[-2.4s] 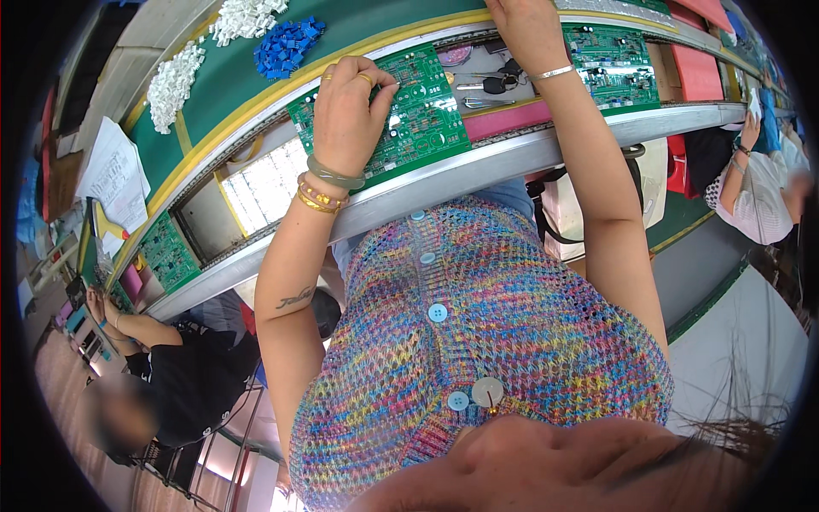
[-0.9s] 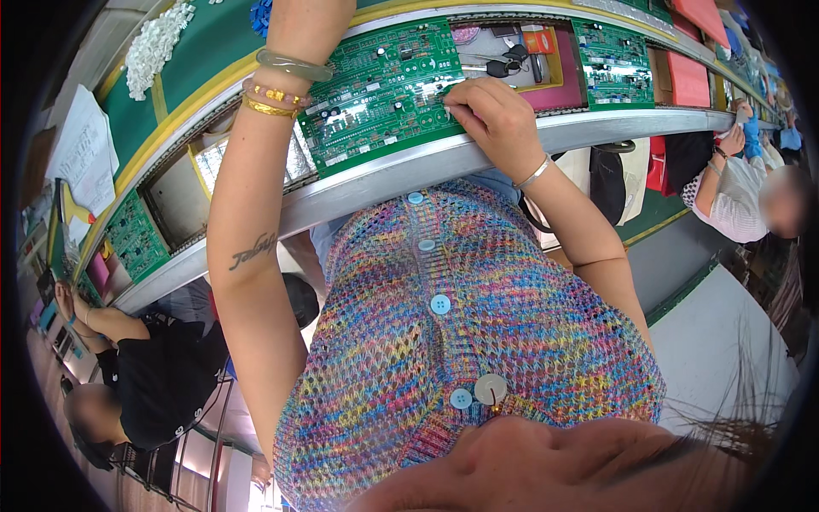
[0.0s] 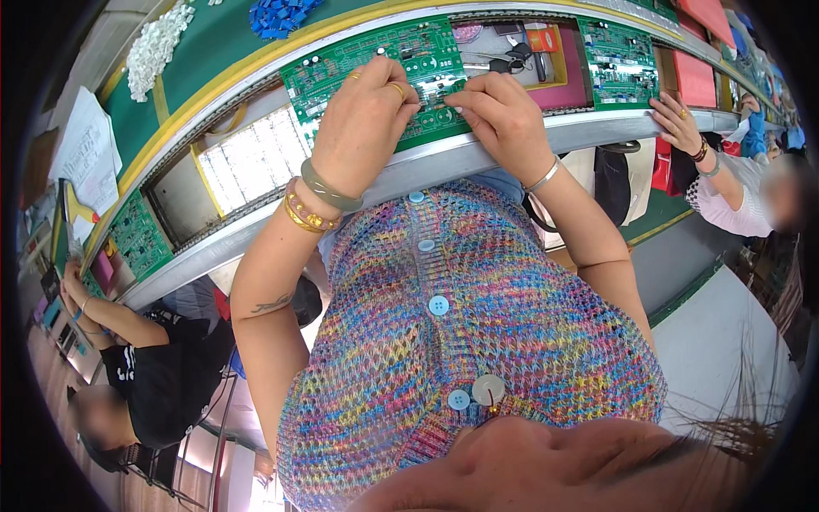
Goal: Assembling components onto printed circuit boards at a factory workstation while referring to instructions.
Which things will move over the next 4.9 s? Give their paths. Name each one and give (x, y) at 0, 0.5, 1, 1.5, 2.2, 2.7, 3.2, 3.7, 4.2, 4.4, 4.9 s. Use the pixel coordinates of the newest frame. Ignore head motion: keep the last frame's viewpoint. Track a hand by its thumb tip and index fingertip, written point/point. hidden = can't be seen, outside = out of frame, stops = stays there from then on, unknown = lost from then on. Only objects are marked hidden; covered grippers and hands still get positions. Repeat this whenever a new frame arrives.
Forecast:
green printed circuit board: (376, 90) (376, 90) (376, 90) (376, 90) (386, 93) (419, 85) stops
left hand: (412, 108)/(411, 97) (403, 111)/(399, 105) (410, 109)/(405, 100) (410, 109)/(407, 101) (311, 135)/(298, 133) (336, 131)/(326, 126) (321, 118)/(316, 115) stops
right hand: (463, 111)/(456, 103) (429, 114)/(454, 102) (461, 106)/(477, 105) (457, 109)/(472, 108) outside outside (489, 47)/(496, 35) (483, 47)/(491, 36) (487, 47)/(492, 39) (491, 45)/(493, 38) outside

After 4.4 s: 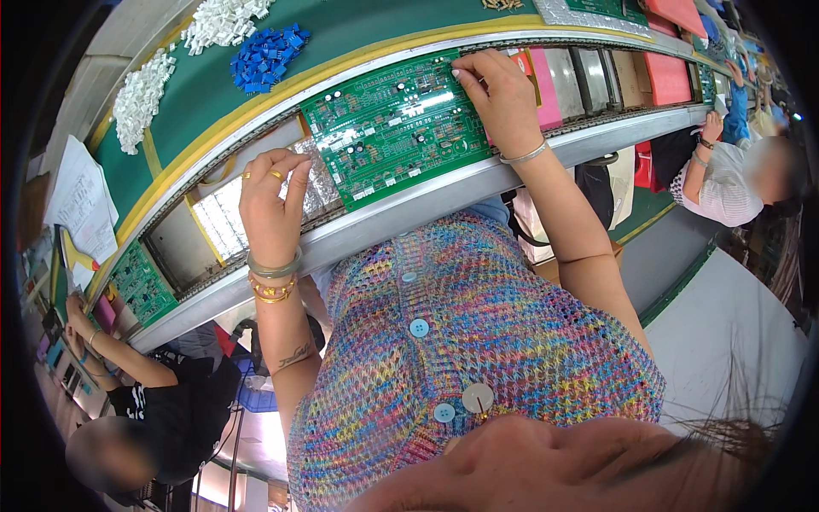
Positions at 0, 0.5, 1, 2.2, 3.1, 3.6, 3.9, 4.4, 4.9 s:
small blue component: hidden hidden hidden hidden hidden outside (381, 96) (364, 123) (365, 125)
small blue component: hidden hidden hidden hidden hidden (269, 83) (266, 94) (274, 124) (302, 148)
right hand: (459, 75)/(461, 68) outside outside (473, 126)/(477, 117) outside (418, 2)/outside (394, 96)/(395, 86) (375, 122)/(376, 113) (392, 110)/(384, 102)

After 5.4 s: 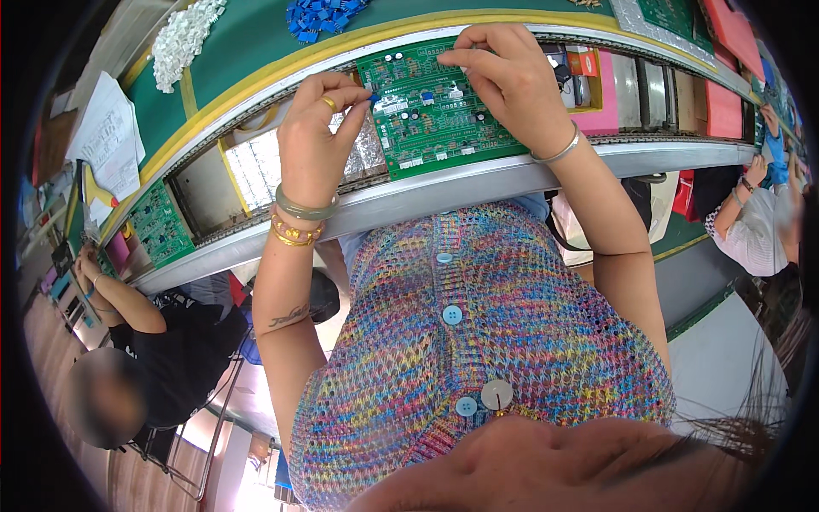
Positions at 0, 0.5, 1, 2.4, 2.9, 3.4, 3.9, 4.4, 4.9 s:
small blue component: hidden hidden hidden hidden (475, 68) (457, 138) (445, 144) stops
small blue component: hidden hidden hidden (314, 34) (311, 34) (359, 134) (373, 158) (385, 157) (387, 154)
left hand: (367, 106)/(366, 94) (362, 102)/(360, 91) (363, 102)/(360, 91) (311, 41)/(311, 28) (308, 45)/(308, 30) (356, 143)/(350, 126) (363, 168)/(367, 151) (380, 166)/(377, 154) (383, 161)/(379, 150)
right hand: (473, 72)/(450, 61) (470, 70)/(448, 57) (467, 72)/(450, 62) outside (489, 70)/(481, 54) (464, 139)/(462, 132) (457, 142)/(453, 135) (457, 145)/(454, 141) (479, 188)/(477, 180)

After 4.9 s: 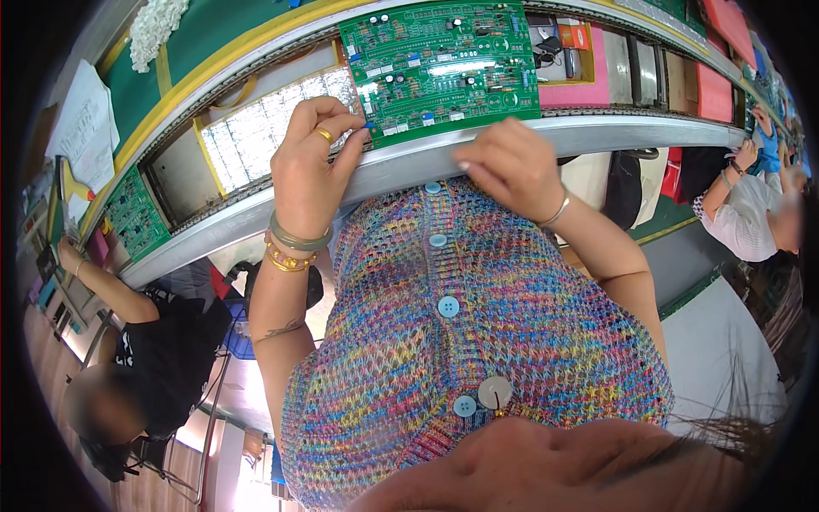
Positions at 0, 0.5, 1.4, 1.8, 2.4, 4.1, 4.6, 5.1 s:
left hand: (364, 133)/(360, 121) (363, 126)/(358, 117) (359, 137)/(355, 119) (357, 129)/(352, 117) (355, 125)/(354, 112) (354, 126)/(348, 116) (360, 127)/(355, 117) (303, 131)/(300, 120)
right hand: (468, 160)/(465, 151) (448, 181)/(446, 173) (439, 180)/(437, 171) stops

